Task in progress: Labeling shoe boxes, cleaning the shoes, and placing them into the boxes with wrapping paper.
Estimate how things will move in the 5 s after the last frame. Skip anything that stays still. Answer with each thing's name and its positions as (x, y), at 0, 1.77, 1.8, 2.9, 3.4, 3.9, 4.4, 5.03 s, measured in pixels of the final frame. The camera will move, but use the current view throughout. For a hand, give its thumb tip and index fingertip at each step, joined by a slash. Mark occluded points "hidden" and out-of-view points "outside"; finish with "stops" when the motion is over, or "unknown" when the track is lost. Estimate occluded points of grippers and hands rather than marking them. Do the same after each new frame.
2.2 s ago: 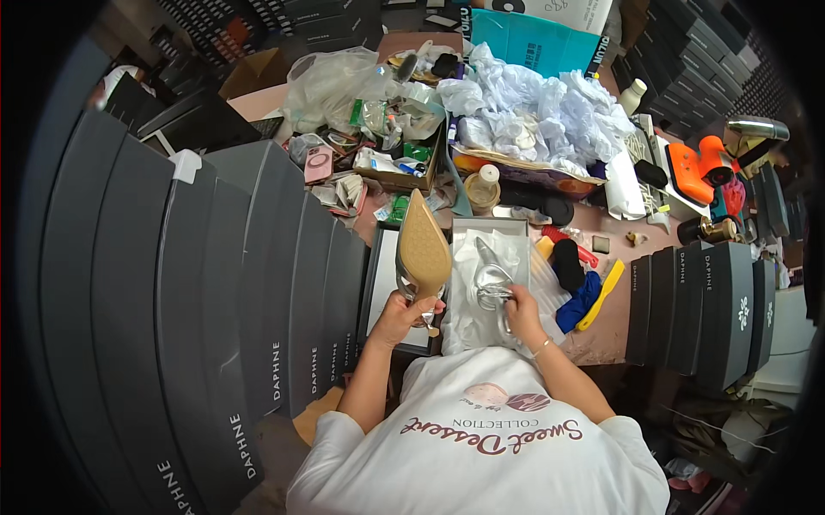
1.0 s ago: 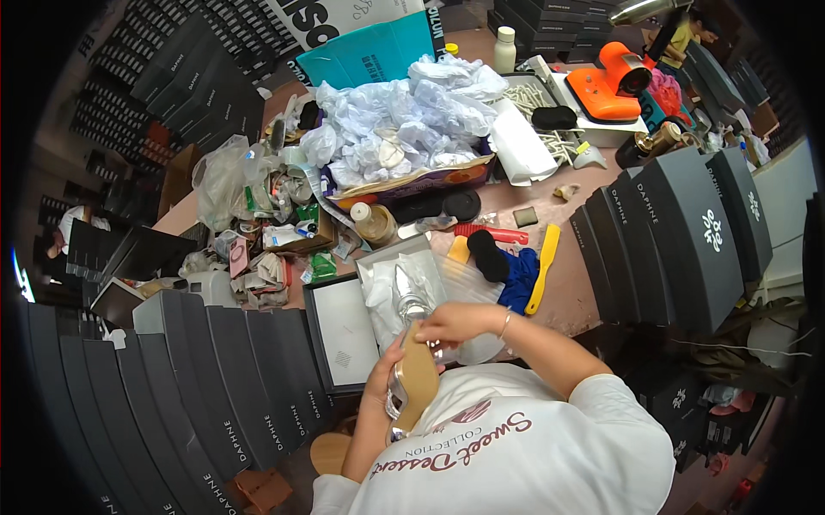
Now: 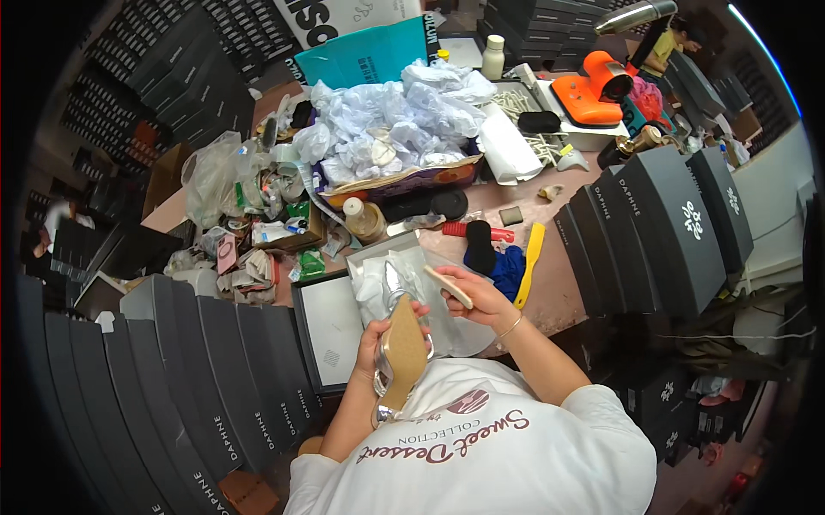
silver high-heeled shoe: (401, 355) (401, 358) (401, 358) (397, 351) (399, 352) (385, 354) (380, 367) (376, 356)
beige and yellow cleaning sponge: (449, 287) (420, 337) (417, 339) (408, 294) (402, 314) (361, 219) (368, 210) (448, 172)
clear plastic bottle with white cap: (361, 219) (361, 219) (361, 219) (361, 219) (361, 219) (352, 222) (355, 217) (397, 190)
left hand: (385, 320)/(415, 305) (391, 314)/(414, 297) (390, 313)/(413, 296) (376, 319)/(402, 302) (372, 322)/(399, 313) (365, 340)/(385, 314) (355, 354)/(379, 331) (352, 336)/(381, 321)
right hand: (452, 279)/(438, 273) (418, 353)/(417, 321) (416, 358)/(416, 324) (417, 317)/(409, 299) (414, 325)/(392, 306) (375, 216)/(348, 199) (375, 212)/(348, 191) (432, 180)/(440, 159)

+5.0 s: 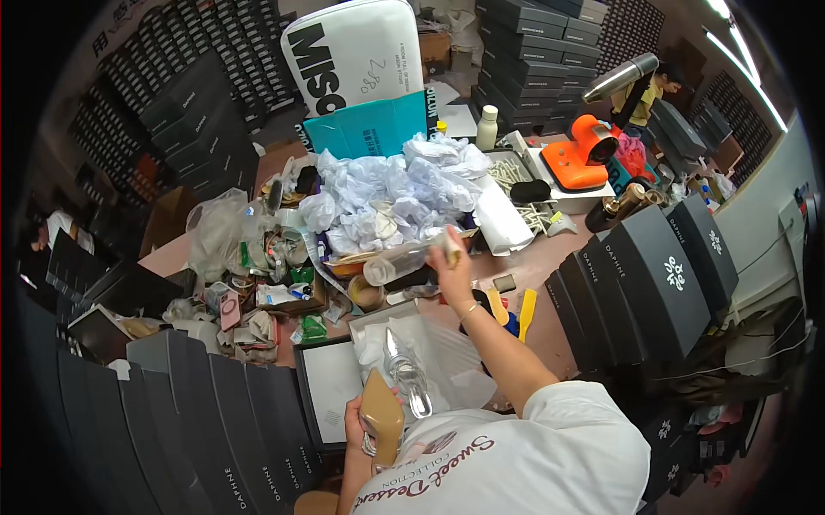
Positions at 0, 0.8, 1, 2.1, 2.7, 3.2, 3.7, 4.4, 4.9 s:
silver high-heeled shoe: (380, 417) (398, 411) (401, 410) (389, 409) (393, 423) (387, 433) (388, 423) (383, 403) (395, 408)
beige and yellow cleaning sponge: (450, 247) (374, 290) (409, 393) (383, 447) (401, 398) (382, 398) (368, 378) (404, 452) (408, 422)
clear plastic bottle with white cap: (402, 263) (362, 293) stops
left hand: (357, 398)/(384, 384) (352, 388)/(384, 373) (363, 386)/(391, 372) (359, 400)/(381, 383) (362, 394)/(394, 382) (355, 400)/(387, 388) (358, 399)/(383, 383) (350, 385)/(377, 373) (368, 385)/(402, 377)
right hand: (435, 254)/(443, 234) (381, 291)/(359, 269) (412, 395)/(393, 382) (386, 421)/(383, 411) (408, 420)/(406, 411) (400, 423)/(399, 419) (382, 414)/(370, 403) (414, 459)/(404, 452) (416, 422)/(409, 414)

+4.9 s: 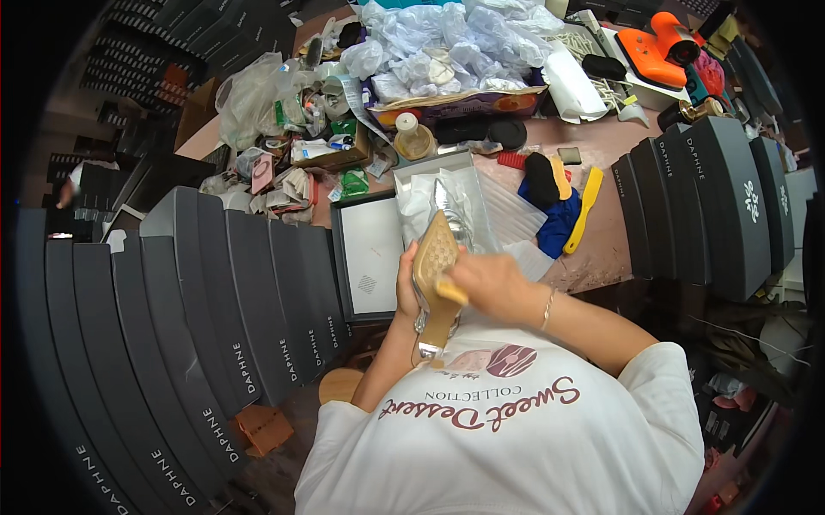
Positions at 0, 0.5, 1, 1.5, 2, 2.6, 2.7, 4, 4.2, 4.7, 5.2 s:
silver high-heeled shoe: (436, 277) (435, 279) (430, 267) (428, 281) (411, 288) (371, 246) stops
silver high-heeled shoe: (450, 212) (450, 212) (450, 212) (450, 212) (450, 212) (448, 222) (449, 219) (442, 295) (440, 305) (431, 291) (429, 267)
beige and yellow cleaning sponge: (450, 290) (443, 317) (420, 309) (449, 343) (419, 260) (493, 232) (493, 233) (442, 308) (440, 247) (437, 277) (483, 191)
left hand: (408, 242)/(449, 236) (416, 249)/(453, 243) (402, 247)/(432, 230) (403, 245)/(445, 239) (386, 242)/(414, 220) (475, 267)/(453, 239) (467, 261)/(445, 234) (425, 250)/(460, 246) (417, 249)/(453, 248) (408, 239)/(443, 227) (405, 236)/(442, 219)
right hand: (459, 291)/(453, 280) (453, 287)/(453, 278) (434, 289)/(433, 282) (458, 314)/(456, 308) (432, 261)/(425, 245) (497, 218)/(485, 225) (497, 221)/(485, 228) (456, 307)/(453, 297) (441, 270)/(441, 266) (451, 273)/(450, 267) (480, 184)/(469, 186)

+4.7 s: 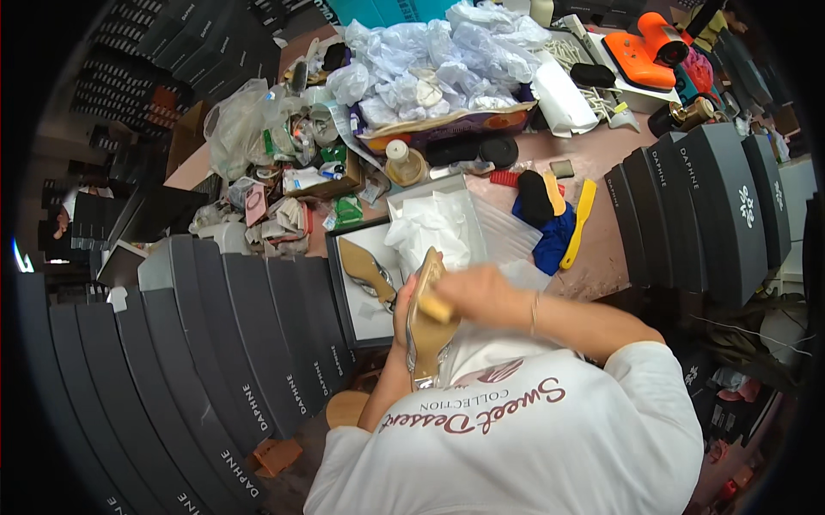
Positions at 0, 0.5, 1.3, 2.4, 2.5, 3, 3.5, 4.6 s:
silver high-heeled shoe: (431, 319) (420, 290) (382, 252) (407, 287) (426, 296) (435, 308) (434, 308) (452, 314)
beige and yellow cleaning sponge: (436, 306) (482, 221) (425, 171) (458, 263) (457, 307) (436, 340) (458, 316) (461, 251)
left hand: (404, 269)/(438, 255) (401, 269)/(436, 248) (362, 242)/(395, 207) (380, 257)/(413, 240) (404, 260)/(431, 242) (410, 278)/(446, 268) (413, 269)/(450, 258) (430, 263)/(463, 253)
right hand: (449, 301)/(447, 296) (472, 209)/(461, 211) (416, 169)/(393, 145) (437, 266)/(419, 256) (443, 281)/(429, 274) (438, 340)/(439, 334) (448, 285)/(445, 276) (462, 274)/(449, 258)

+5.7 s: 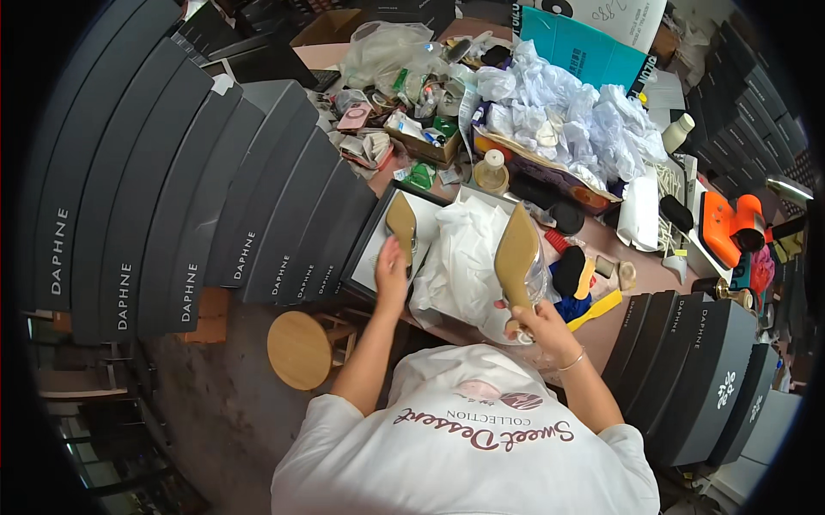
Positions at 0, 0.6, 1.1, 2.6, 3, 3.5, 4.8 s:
silver high-heeled shoe: (401, 227) (407, 237) (454, 257) (431, 196) (436, 199) (438, 200) (411, 217)
silver high-heeled shoe: (518, 264) (469, 256) (497, 234) (497, 234) (497, 234) (497, 234) (456, 237)
black oval sponge pad: (532, 193) (532, 193) (532, 193) (534, 194) (499, 248) (486, 269) (528, 316)
left hand: (402, 253)/(395, 235) (400, 243)/(397, 245) (476, 282)/(477, 268) (454, 190)/(463, 193) (458, 204)/(475, 201) (435, 193)/(477, 192) (452, 262)/(456, 240)
right hand: (517, 307)/(506, 298) (457, 291)/(475, 271) (467, 311)/(481, 270) (544, 198)/(544, 192) (499, 276)/(506, 242) (499, 296)/(486, 264) (538, 316)/(536, 288)

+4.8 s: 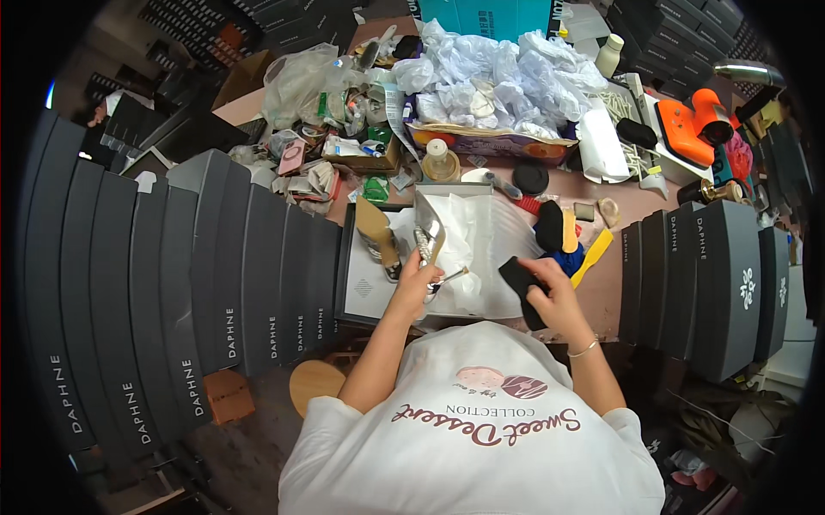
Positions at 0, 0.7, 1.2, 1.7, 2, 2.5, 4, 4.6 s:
silver high-heeled shoe: (429, 238) (404, 216) (442, 210) (477, 255) (494, 256) (523, 240) (510, 358) hidden
black oval sponge pad: (525, 291) (444, 291) (556, 265) (587, 240) stops
white translucent shoe bag: (459, 251) (459, 251) (459, 251) (459, 251) (459, 251) (466, 247) (464, 311) (602, 313)
left hand: (433, 265)/(430, 241) (385, 239)/(417, 228) (437, 234)/(463, 230) (458, 264)/(452, 247) (489, 279)/(493, 263) (403, 215)/(411, 227) (491, 345)/(504, 334) (587, 403)/(608, 398)
right hand: (534, 289)/(522, 262) (464, 317)/(443, 291) (566, 279)/(567, 253) (502, 280)/(501, 249) (492, 302)/(511, 254) (535, 288)/(551, 244) (530, 368)/(497, 353) (597, 319)/(588, 305)

